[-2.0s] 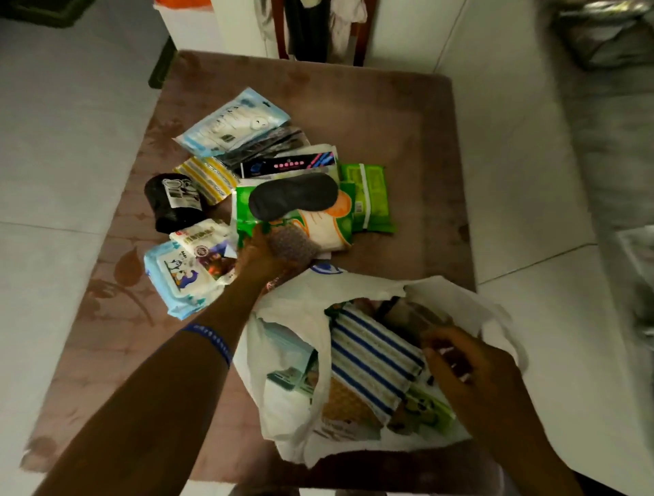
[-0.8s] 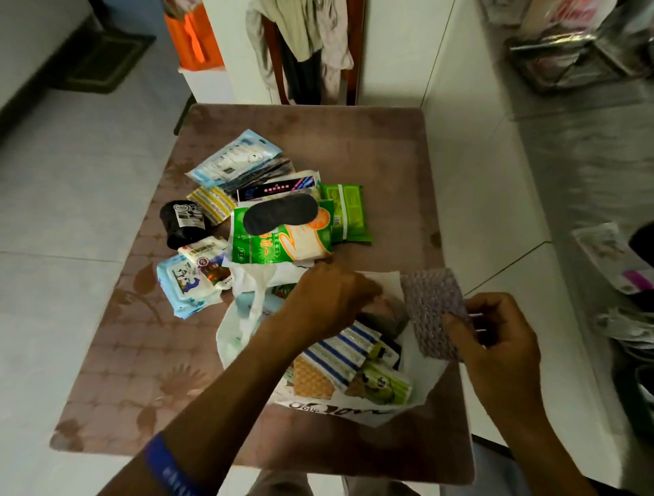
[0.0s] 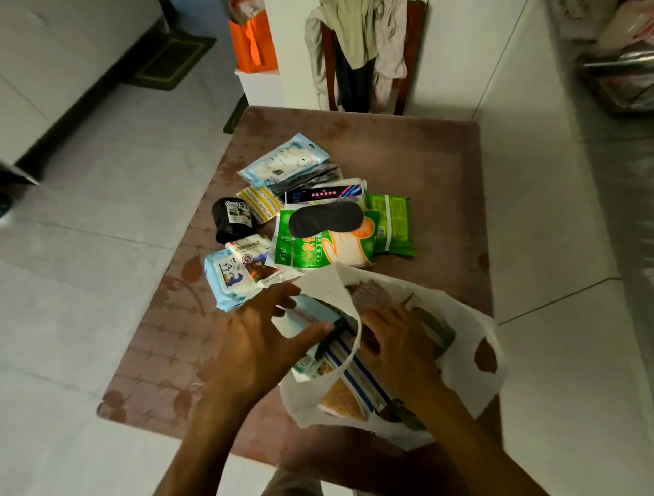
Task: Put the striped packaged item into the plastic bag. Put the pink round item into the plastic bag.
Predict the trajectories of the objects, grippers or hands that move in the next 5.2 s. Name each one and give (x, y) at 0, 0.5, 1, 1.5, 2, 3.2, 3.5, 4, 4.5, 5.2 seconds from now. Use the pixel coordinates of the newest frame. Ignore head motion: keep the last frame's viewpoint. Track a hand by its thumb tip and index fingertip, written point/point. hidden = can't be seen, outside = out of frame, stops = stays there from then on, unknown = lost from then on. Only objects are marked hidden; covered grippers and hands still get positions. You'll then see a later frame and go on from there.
white plastic shopping bag: (388, 358) (380, 345) (345, 329) (346, 330) (363, 336) (368, 372) (382, 369) (380, 377) (388, 348) (373, 320)
purple-grey scouring sponge: (374, 303) (354, 314) (349, 286) stops
packaged black eye mask: (326, 213) (326, 213) (320, 210) (374, 178) (370, 341) (437, 380) stops
green pack of disposable gloves: (325, 243) (325, 243) (325, 243) (325, 243) (325, 243) (417, 312) (364, 355) (392, 307) stops
left hand: (335, 327)/(307, 288) (333, 285)/(329, 274) (356, 305)/(340, 280) (300, 292)/(284, 278) (282, 294)/(284, 269) (291, 330)/(304, 279) (303, 354)/(329, 291) (310, 314)/(334, 286) (299, 292)/(315, 269) (311, 258)/(321, 232)
right hand: (355, 336)/(361, 322) (358, 309)/(344, 312) (349, 231)/(339, 199) (380, 208)/(377, 194) (382, 395)/(375, 326) (467, 342)/(483, 313) (399, 349)/(417, 319) (475, 335)/(472, 353) (492, 286)/(475, 292) (374, 219)/(383, 206)

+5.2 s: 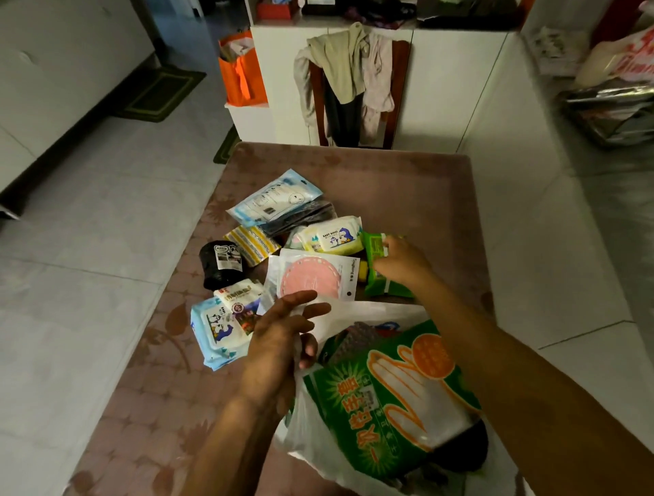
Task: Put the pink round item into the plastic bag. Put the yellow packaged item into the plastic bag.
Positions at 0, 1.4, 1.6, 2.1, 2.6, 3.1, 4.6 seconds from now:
white plastic shopping bag: (383, 404) (410, 463) (412, 457) (377, 418) (346, 388) (392, 433) (393, 441)
green wipes pack: (385, 265) (373, 436) (367, 432) (363, 455) stops
pink round pads in white packets: (311, 279) (311, 279) (311, 279) (306, 286) (306, 288) (425, 294) (297, 390)
left hand: (309, 326)/(319, 295) (285, 425)/(278, 357) (277, 442)/(275, 372) (260, 359)/(270, 328) (261, 363)/(271, 333) (265, 366)/(276, 336) (292, 405)/(292, 379)
right hand: (373, 266)/(381, 250) (368, 457)/(347, 376) (351, 418)/(338, 371) (333, 273)/(335, 263) (320, 274)/(320, 272) (468, 294)/(459, 264) (482, 387)/(498, 344)

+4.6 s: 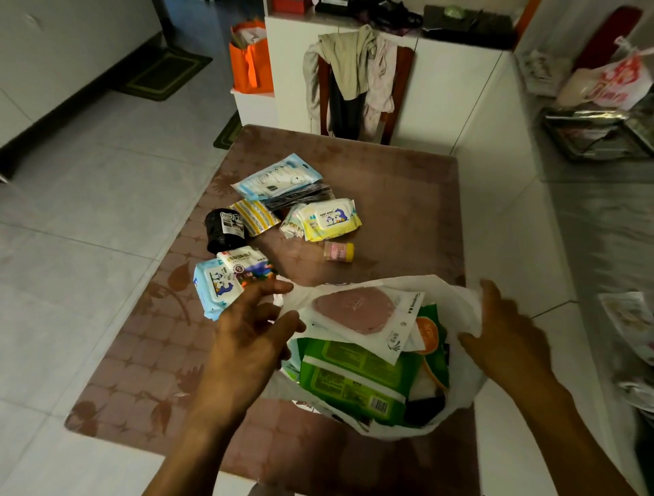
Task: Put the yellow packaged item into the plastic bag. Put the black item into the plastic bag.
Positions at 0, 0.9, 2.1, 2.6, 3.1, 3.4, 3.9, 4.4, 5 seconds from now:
white plastic shopping bag: (373, 356) (333, 351) (357, 348) (333, 350) (331, 343) (334, 344) (361, 339) (343, 339) (342, 283)
white and multicolored small package: (246, 264) (252, 272) (415, 342) (407, 354) stops
blue baby wipes pack: (218, 285) (218, 285) (218, 285) (220, 286) (223, 287) (231, 250) (348, 316) (319, 300) (320, 251)
left hand: (299, 310)/(300, 290) (252, 287)/(240, 286) (404, 341)/(407, 339) unknown
right hand: (447, 329)/(463, 298) (367, 263)/(367, 263) (440, 253)/(438, 240) (391, 267)/(379, 248) (424, 262)/(408, 248) (426, 258)/(408, 242) (452, 258)/(435, 240) (332, 309)/(327, 277) (388, 211)/(396, 199)

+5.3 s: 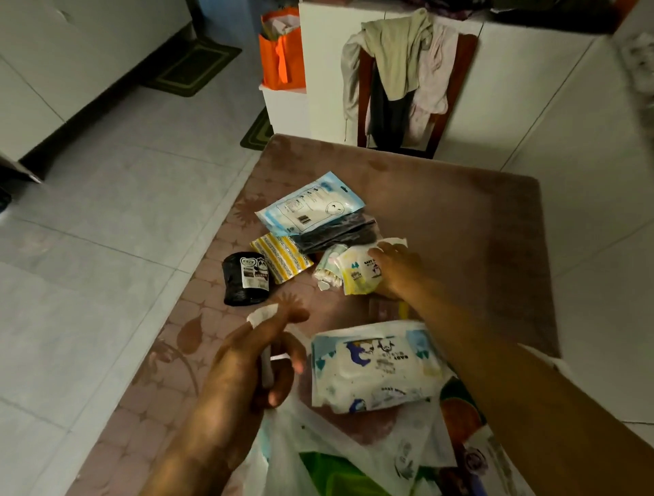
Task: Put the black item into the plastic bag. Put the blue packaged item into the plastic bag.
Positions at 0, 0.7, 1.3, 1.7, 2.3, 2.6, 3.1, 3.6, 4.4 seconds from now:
white plastic shopping bag: (388, 424) (378, 465) outside (367, 482) outside outside (382, 463) (326, 391) outside
yellow baby wipes pack: (368, 266) (381, 254) (356, 468) (356, 461) stops
small pink jar with yellow lid: (388, 309) (388, 309) hidden hidden (330, 386) (304, 402) (295, 369) (283, 365) (283, 365)
pale green cotton swab pack: (330, 266) (330, 266) (330, 266) (330, 266) (330, 266) (330, 266) (330, 266) (327, 263) (463, 476)
left hand: (289, 314)/(309, 314) (233, 394)/(276, 391) (284, 445)/(313, 404) (247, 388)/(278, 378) (211, 426)/(256, 445) (199, 456)/(253, 444) (231, 382)/(257, 372) (241, 348)/(248, 348) outside/(438, 431)
right hand: (373, 287)/(368, 250) (382, 306)/(394, 244) outside/(329, 458) unknown

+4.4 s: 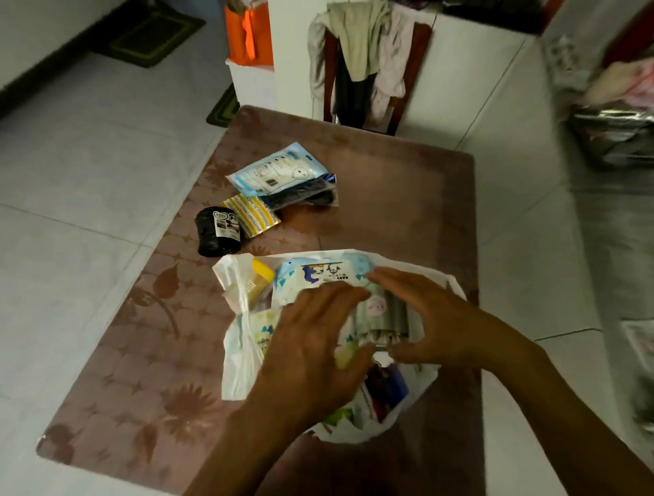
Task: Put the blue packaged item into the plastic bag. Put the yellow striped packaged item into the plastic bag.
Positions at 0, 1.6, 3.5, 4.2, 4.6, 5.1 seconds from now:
white plastic shopping bag: (337, 343) (328, 337) (311, 346) (336, 363) (316, 333) (313, 326)
small pink jar with yellow lid: (251, 283) (251, 283) (167, 303) (372, 310) stops
pale green cotton swab pack: (381, 319) (403, 310) stops
black roll of garbage bags: (219, 230) (219, 230) (219, 230) (219, 230) (216, 222) (218, 256)
right hand: (384, 355)/(369, 274) (398, 304)/(415, 282) (422, 267)/(402, 269) (417, 266)/(398, 275) (415, 248)/(391, 256) (439, 257)/(414, 263)

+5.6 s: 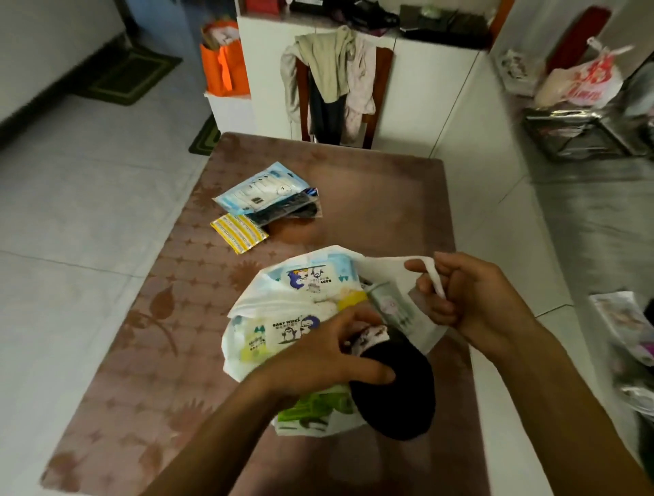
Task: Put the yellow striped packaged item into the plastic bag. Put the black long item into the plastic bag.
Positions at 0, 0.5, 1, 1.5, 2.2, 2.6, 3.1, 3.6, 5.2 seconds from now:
white plastic shopping bag: (332, 337) (338, 336) (339, 333) (336, 340) (334, 336) (333, 297) (337, 293) (330, 322) (337, 347)
black roll of garbage bags: (392, 382) (383, 371) (378, 352) (385, 361) (391, 372) stops
light blue packet with packaged black eye masks: (268, 194) (268, 194) (268, 194) (268, 194) (268, 194) (269, 190) (262, 196) (252, 110) (322, 331)
yellow striped sponge: (239, 232) (239, 232) (239, 232) (239, 232) (238, 226) (244, 211) stops
left hand: (391, 376)/(389, 318) (361, 351)/(360, 330) (383, 375)/(368, 329) (394, 412)/(385, 335) (253, 237)/(248, 233) (289, 218)/(281, 200) (275, 213)/(266, 209) (261, 148)/(256, 141) (255, 292)/(259, 320)
right hand: (433, 260)/(403, 270) (432, 266)/(407, 273) (430, 278)/(403, 283) (408, 308)/(396, 286) (377, 260)/(380, 282) (362, 261)/(374, 282) (369, 253)/(368, 272) (387, 258)/(378, 259) (416, 274)/(413, 260)

